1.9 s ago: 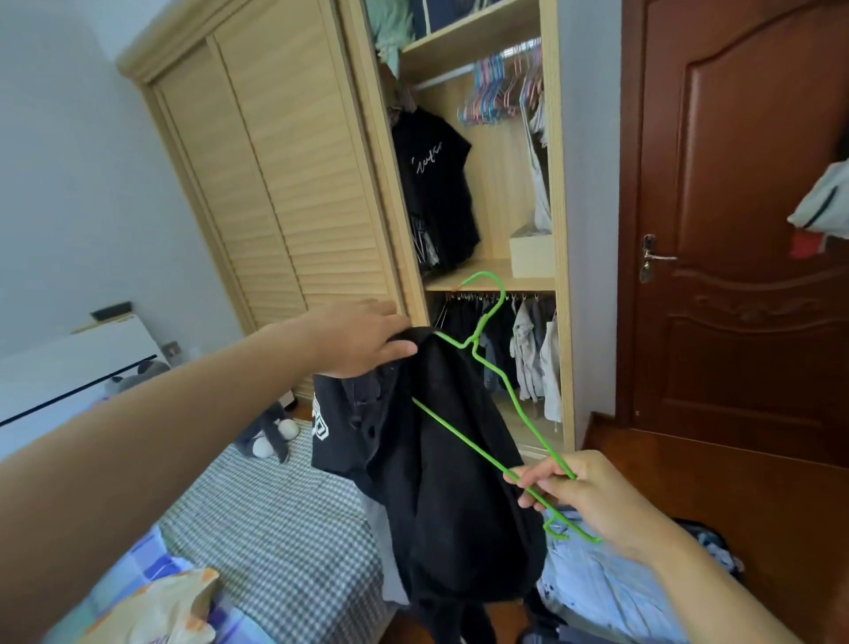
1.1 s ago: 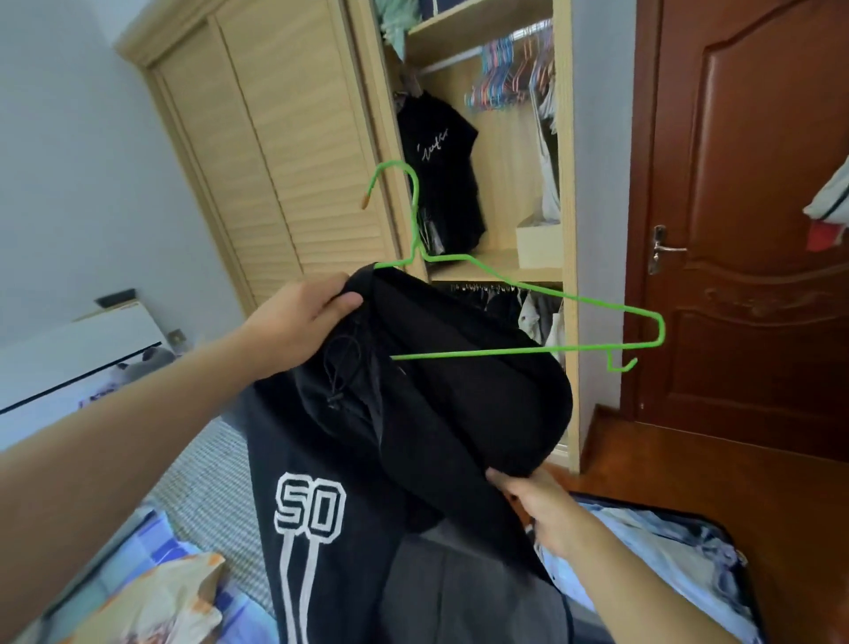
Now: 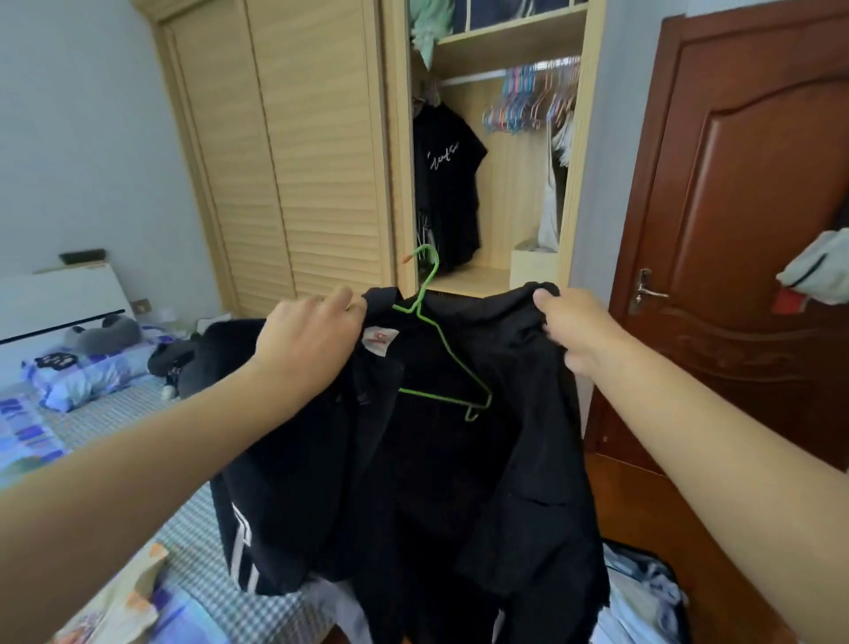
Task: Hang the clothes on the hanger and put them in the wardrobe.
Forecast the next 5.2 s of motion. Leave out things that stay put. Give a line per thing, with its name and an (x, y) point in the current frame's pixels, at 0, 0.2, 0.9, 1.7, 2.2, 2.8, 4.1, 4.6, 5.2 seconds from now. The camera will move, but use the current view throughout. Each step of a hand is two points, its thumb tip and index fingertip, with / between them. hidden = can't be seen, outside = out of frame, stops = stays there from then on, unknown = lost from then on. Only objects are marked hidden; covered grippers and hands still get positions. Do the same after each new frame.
black and grey hooded jacket: (418, 491) (430, 480) (384, 466) (237, 422) (191, 419) (184, 418) (254, 469) (255, 475) (249, 449)
green hanger: (424, 343) (432, 316) (399, 306) (307, 325) (258, 315) (236, 337) (228, 432) stops
left hand: (340, 324)/(347, 309) (364, 325)/(353, 343) (264, 354)/(227, 351) (173, 344)/(174, 335) (116, 345)/(98, 363) (116, 358)/(100, 375) (269, 547)/(275, 551) (286, 551)/(289, 550) (276, 480)/(274, 487)
right hand: (535, 290)/(529, 308) (541, 289)/(534, 296) (476, 311)/(483, 325) (336, 322)/(340, 335) (285, 300)/(294, 313) (256, 310)/(271, 322) (314, 519)/(316, 510) (313, 548)/(314, 544) (288, 476)/(293, 479)

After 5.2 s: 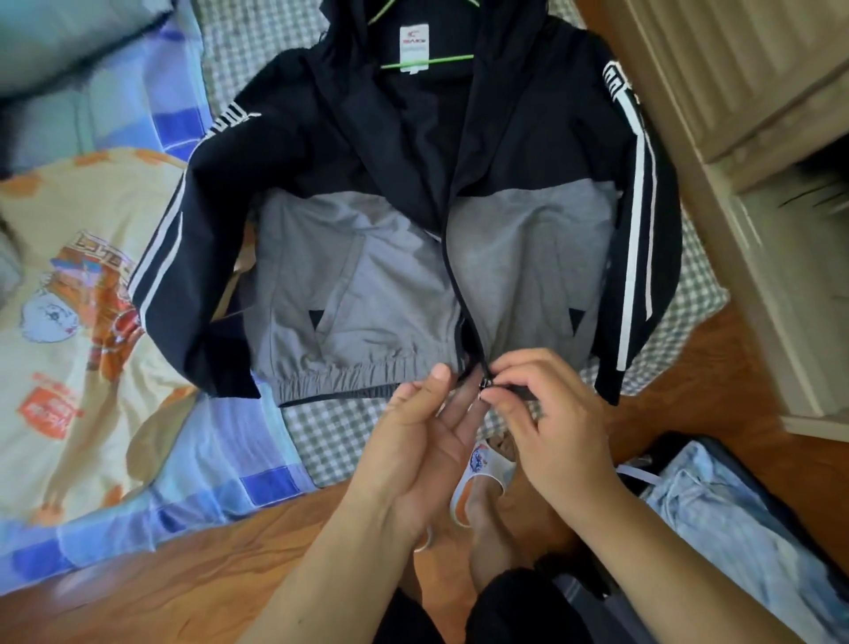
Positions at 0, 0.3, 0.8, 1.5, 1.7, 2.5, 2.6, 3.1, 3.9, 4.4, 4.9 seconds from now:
black and grey hooded jacket: (431, 206) (421, 203) (410, 214) (403, 217) (406, 213) (401, 214) (403, 211) (408, 209) (398, 217) (428, 216) (451, 179)
green hanger: (424, 27) (424, 27) (424, 27) (424, 27) (424, 27) (424, 27) (424, 27) (424, 27) (424, 27) (424, 27) (428, 8)
left hand: (456, 371)/(444, 383) (439, 394)/(435, 404) (433, 399)/(436, 401) (422, 385)/(412, 399) (419, 381)/(411, 399) (417, 407)/(423, 405) (420, 417)/(420, 403) (423, 423)/(425, 442) (445, 349)/(420, 367) (436, 319)/(418, 338) (428, 188)/(418, 205)
right hand: (489, 381)/(496, 380) (455, 396)/(460, 392) (456, 402)/(463, 396) (464, 386)/(463, 395) (464, 393)/(460, 392) (437, 397)/(444, 396) (443, 406)/(445, 404) (431, 418)/(434, 423) (448, 259)/(456, 266) (481, 94)/(491, 98) outside

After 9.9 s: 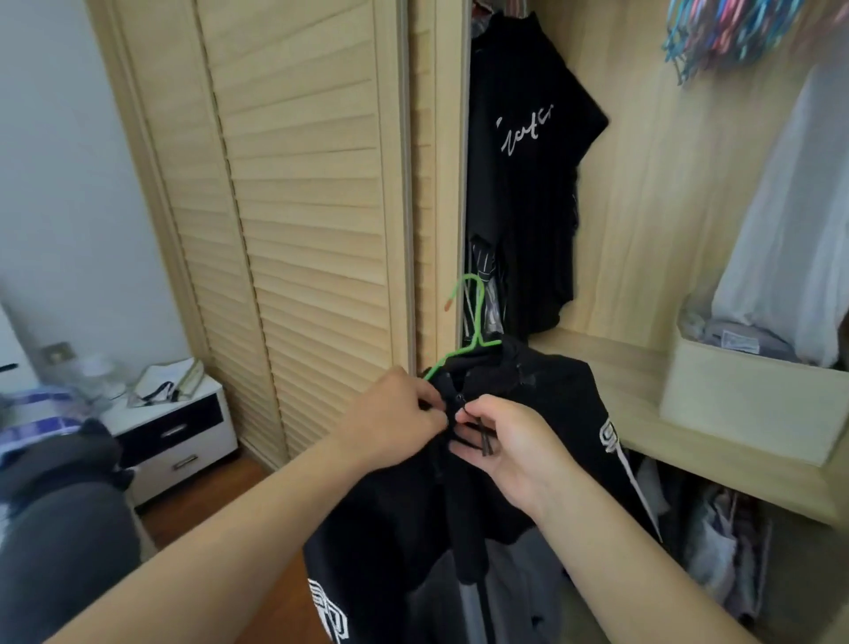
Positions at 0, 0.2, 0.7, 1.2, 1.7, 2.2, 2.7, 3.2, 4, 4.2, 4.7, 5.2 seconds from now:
black and grey hooded jacket: (464, 524) (407, 534) (349, 533) (397, 500) (532, 454) (663, 325) (664, 199) (542, 149) (513, 143) (508, 134) (497, 134) (497, 134)
green hanger: (474, 347) (427, 362) (375, 370) (436, 312) (561, 249) (657, 112) outside outside (501, 7) stops
left hand: (439, 411)/(447, 413) (409, 407)/(399, 416) (356, 415)/(358, 413) (380, 327)/(383, 343) (473, 269)/(469, 284) (578, 139)/(570, 155) (553, 84)/(541, 58) (470, 92)/(446, 51) (466, 91)/(449, 45) (465, 91)/(448, 48) (464, 83)/(448, 76) (462, 83)/(447, 77)
right hand: (465, 412)/(459, 413) (409, 423)/(399, 425) (401, 403)/(387, 406) (504, 359)/(495, 339) (664, 275)/(626, 275) outside/(813, 168) (770, 120)/(765, 14) (606, 82)/(600, 25) (493, 60)/(504, 43) (513, 63)/(527, 57) outside outside

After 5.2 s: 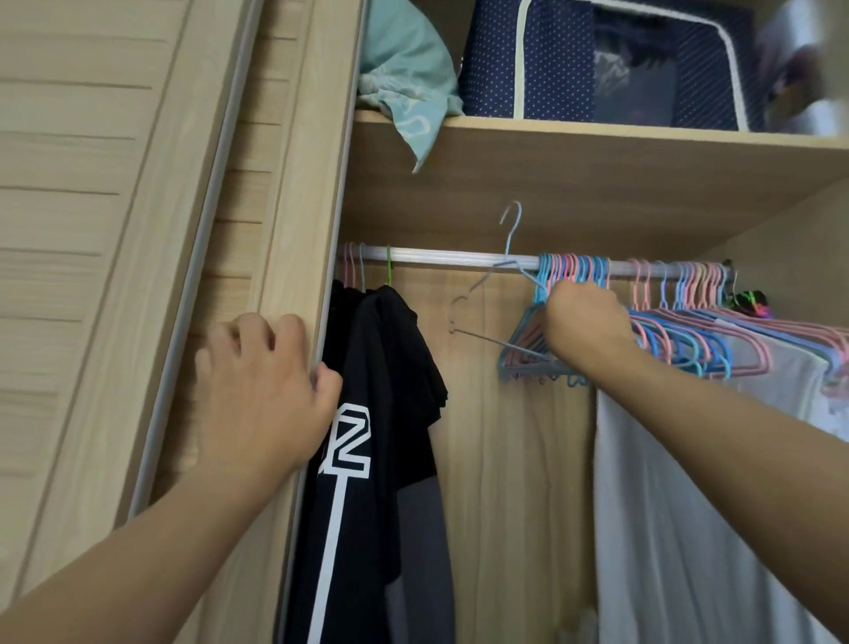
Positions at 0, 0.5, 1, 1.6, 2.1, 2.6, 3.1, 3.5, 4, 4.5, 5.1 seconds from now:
light blue hanger: (515, 299) outside hidden hidden hidden hidden hidden hidden hidden hidden hidden
left hand: (311, 368)/(277, 351) outside unknown
right hand: (568, 309)/(568, 303) outside unknown

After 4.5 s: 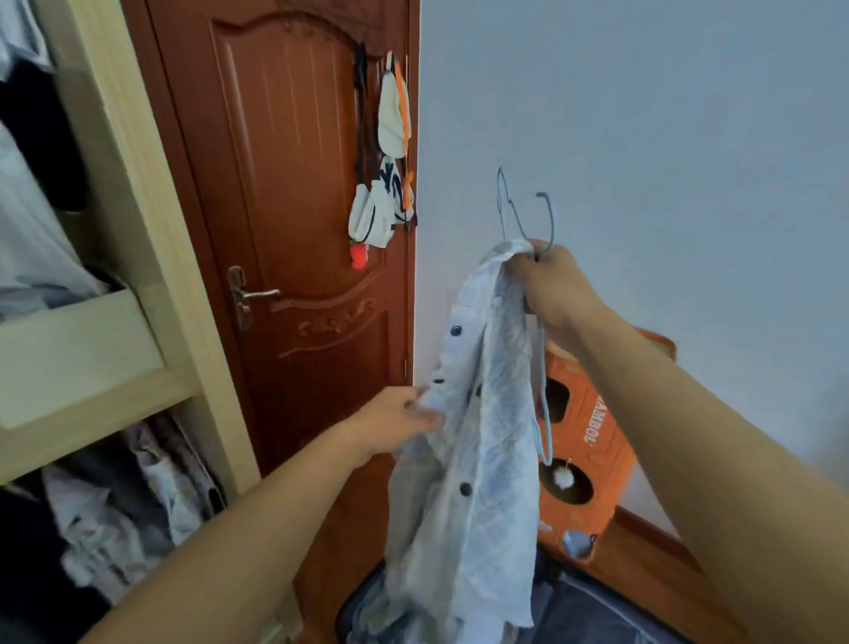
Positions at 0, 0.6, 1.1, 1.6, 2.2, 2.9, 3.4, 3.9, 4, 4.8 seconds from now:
light blue hanger: (531, 312) (596, 358) (452, 352) (159, 98) hidden outside hidden hidden hidden hidden
light blue plaid shirt: (471, 458) (477, 488) (417, 559) hidden hidden hidden hidden hidden hidden hidden
left hand: (446, 421)/(442, 405) (494, 300)/(496, 322) (374, 548)/(328, 545) unknown
right hand: (509, 261)/(494, 266) (550, 350)/(537, 314) (328, 240)/(374, 300) unknown

